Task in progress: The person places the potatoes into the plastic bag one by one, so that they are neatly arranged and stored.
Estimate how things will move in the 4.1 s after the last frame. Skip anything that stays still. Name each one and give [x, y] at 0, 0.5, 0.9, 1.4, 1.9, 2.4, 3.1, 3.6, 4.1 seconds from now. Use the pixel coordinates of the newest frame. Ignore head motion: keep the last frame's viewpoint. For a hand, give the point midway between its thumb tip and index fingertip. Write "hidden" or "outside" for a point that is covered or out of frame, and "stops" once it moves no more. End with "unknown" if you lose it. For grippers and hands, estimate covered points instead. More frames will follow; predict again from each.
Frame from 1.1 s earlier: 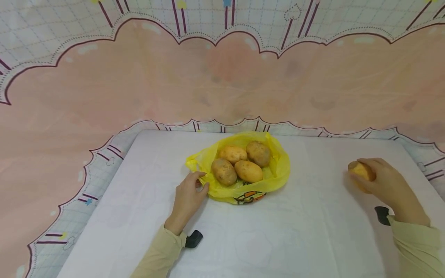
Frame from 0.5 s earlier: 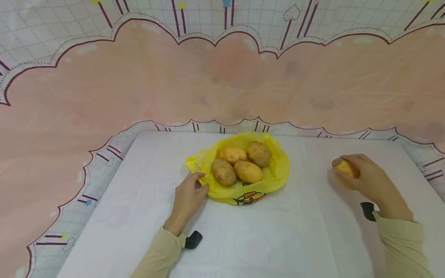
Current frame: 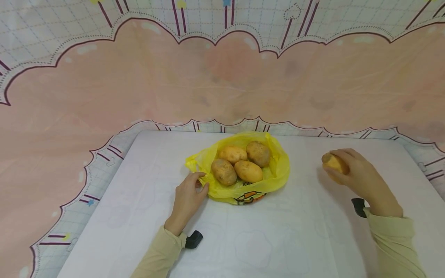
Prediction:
yellow potato with a dark tip: [334, 163] [323, 161] [317, 159] [308, 159] [296, 157] [281, 155] [264, 151] [255, 150] [251, 150]
right hand: [323, 161] [312, 159] [305, 157] [297, 157] [285, 156] [271, 153] [254, 150] [244, 149] [240, 149]

